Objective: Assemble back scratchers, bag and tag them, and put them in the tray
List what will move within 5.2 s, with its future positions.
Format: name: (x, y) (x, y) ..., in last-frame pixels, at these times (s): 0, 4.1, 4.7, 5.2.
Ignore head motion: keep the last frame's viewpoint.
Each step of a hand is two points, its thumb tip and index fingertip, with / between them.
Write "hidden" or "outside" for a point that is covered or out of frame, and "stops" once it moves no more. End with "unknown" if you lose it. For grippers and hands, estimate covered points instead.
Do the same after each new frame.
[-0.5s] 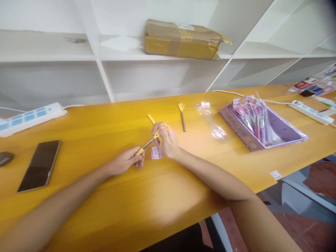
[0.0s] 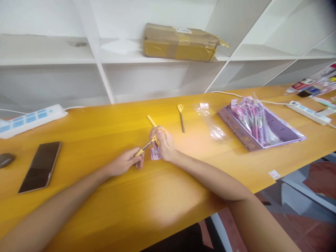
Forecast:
telescopic metal back scratcher with yellow claw and handle: (149, 143) (216, 123) (215, 119) (221, 122)
left hand: (143, 156)/(142, 160) (141, 169)/(141, 167) (138, 167)/(140, 165) (140, 169)/(139, 170)

